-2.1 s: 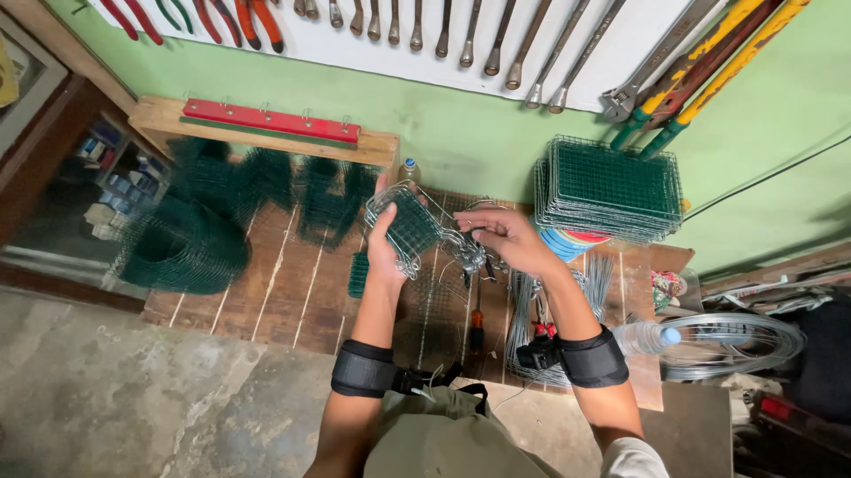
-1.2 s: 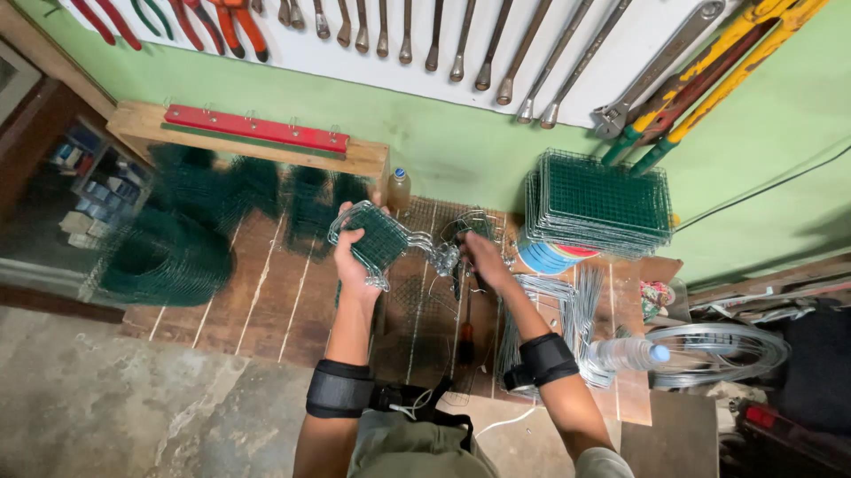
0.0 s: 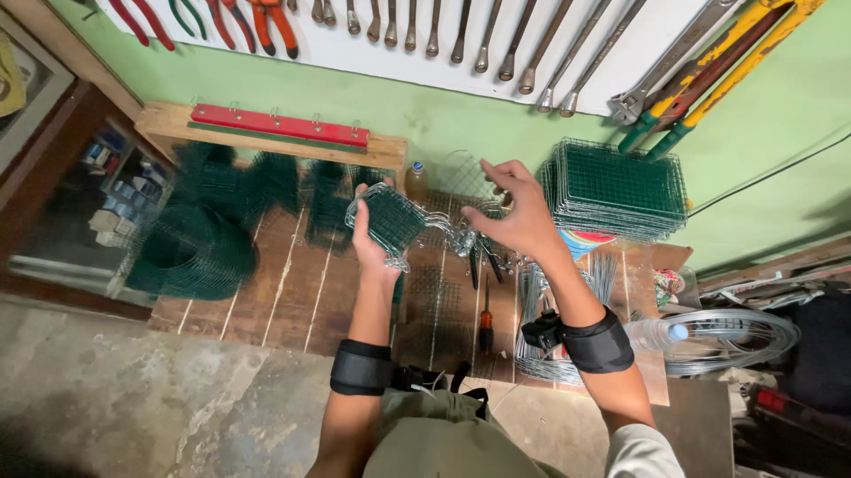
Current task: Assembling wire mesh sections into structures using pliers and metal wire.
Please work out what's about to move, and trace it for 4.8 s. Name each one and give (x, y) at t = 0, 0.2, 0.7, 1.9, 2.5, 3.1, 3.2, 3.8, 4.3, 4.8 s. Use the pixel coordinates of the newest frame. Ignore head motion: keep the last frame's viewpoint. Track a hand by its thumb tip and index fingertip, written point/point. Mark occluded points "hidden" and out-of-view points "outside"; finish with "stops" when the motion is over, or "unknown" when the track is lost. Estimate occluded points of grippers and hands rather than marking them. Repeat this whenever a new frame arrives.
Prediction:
stack of green wire-framed mesh panels: (392, 220) (398, 221) (382, 226) (373, 203) (370, 211) (357, 223) (355, 224) (377, 236) (372, 236) (366, 240)
small wire-framed mesh panel: (463, 178) (412, 208) hidden hidden hidden hidden hidden hidden hidden hidden
small wire-framed mesh panel: hidden hidden hidden (488, 230) (492, 233) (495, 230) (495, 226) (472, 168) (373, 226) (368, 231)
left hand: (357, 201)/(366, 184) (360, 205)/(374, 183) (349, 218)/(364, 191) (351, 188)/(349, 164) (348, 200)/(346, 178) (333, 212)/(329, 187) (330, 214)/(327, 189) (355, 220)/(350, 199) (341, 236)/(349, 200) (355, 233)/(344, 196)
right hand: (467, 210)/(483, 161) (406, 238)/(424, 188) (367, 250)/(393, 204) (481, 273)/(502, 244) (504, 260)/(506, 249) (492, 283)/(491, 272) (494, 279)/(494, 274) (486, 208)/(490, 206) (384, 264)/(382, 252) (375, 293)/(370, 259)

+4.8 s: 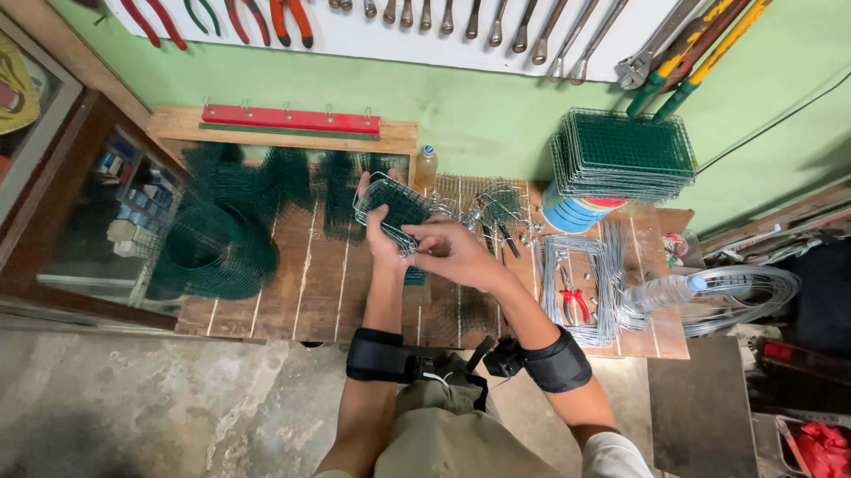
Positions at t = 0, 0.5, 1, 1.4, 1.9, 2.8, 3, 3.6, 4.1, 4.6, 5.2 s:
stack of green wire-framed mesh panels: (395, 210) (393, 212) (389, 212) (392, 212) (394, 213) (419, 208) (427, 206) (452, 199) (461, 189) (450, 196) (413, 198)
left hand: (382, 205)/(366, 171) (379, 200)/(365, 170) (357, 202)/(356, 167) (355, 206)/(362, 165) (363, 210)/(364, 170) (393, 188)/(403, 166) (407, 183)/(414, 171) (439, 175)/(446, 174) (452, 173)/(443, 151) (451, 196)/(431, 157) (407, 205)/(385, 163)
right hand: (411, 258)/(402, 228) (431, 262)/(418, 227) (464, 213)/(464, 195) (474, 190)/(479, 191) (461, 215)/(470, 213) (477, 226)/(439, 196) (483, 221)/(450, 193) (476, 218)/(457, 178) (490, 206)/(472, 175) (494, 214)/(494, 168) (503, 259)/(502, 241)

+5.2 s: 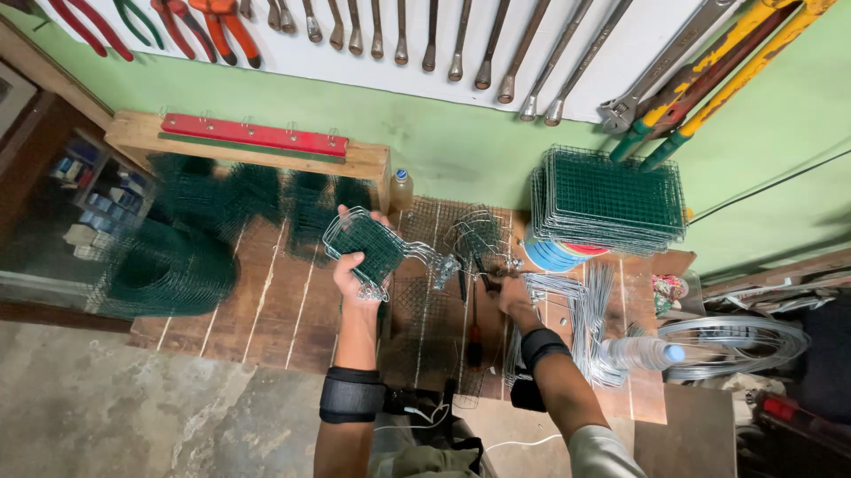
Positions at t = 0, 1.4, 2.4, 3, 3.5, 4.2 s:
stack of green wire-framed mesh panels: (368, 247) (364, 238) (355, 233) (346, 229) (359, 228) (371, 244)
small wire-framed mesh panel: (479, 236) (364, 228) hidden hidden hidden hidden
left hand: (359, 256)/(343, 206) (332, 239)/(343, 189) (334, 233)/(341, 185) (324, 230)/(327, 189) (335, 231)/(340, 193) (348, 247)/(350, 207)
right hand: (488, 295)/(489, 276) (443, 274)/(401, 231) (446, 221)/(435, 208) (488, 286)/(491, 271) (496, 279)/(497, 265) (496, 262)/(500, 257)

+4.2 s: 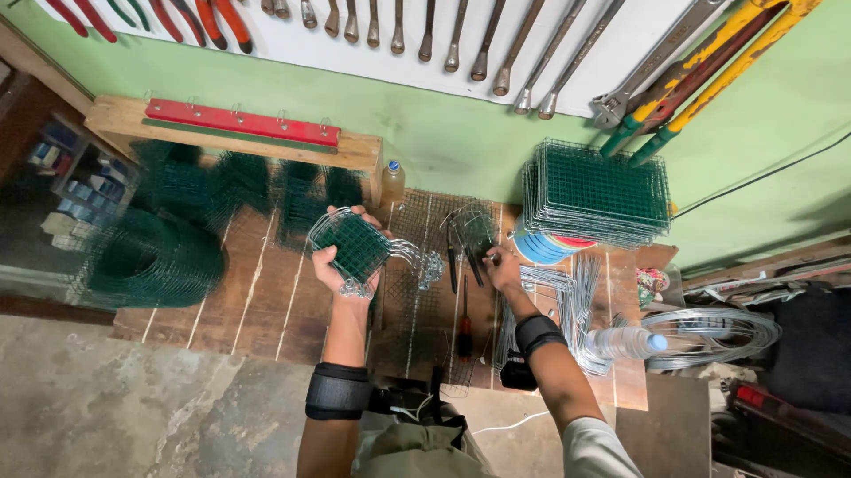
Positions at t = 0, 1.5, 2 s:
stack of green wire-framed mesh panels: (354, 246) (359, 236) (343, 231)
left hand: (330, 249)/(332, 206) (337, 237)/(338, 194) (319, 235)/(319, 186)
right hand: (485, 258)/(489, 253) (498, 256)/(492, 249) (511, 247)/(509, 233)

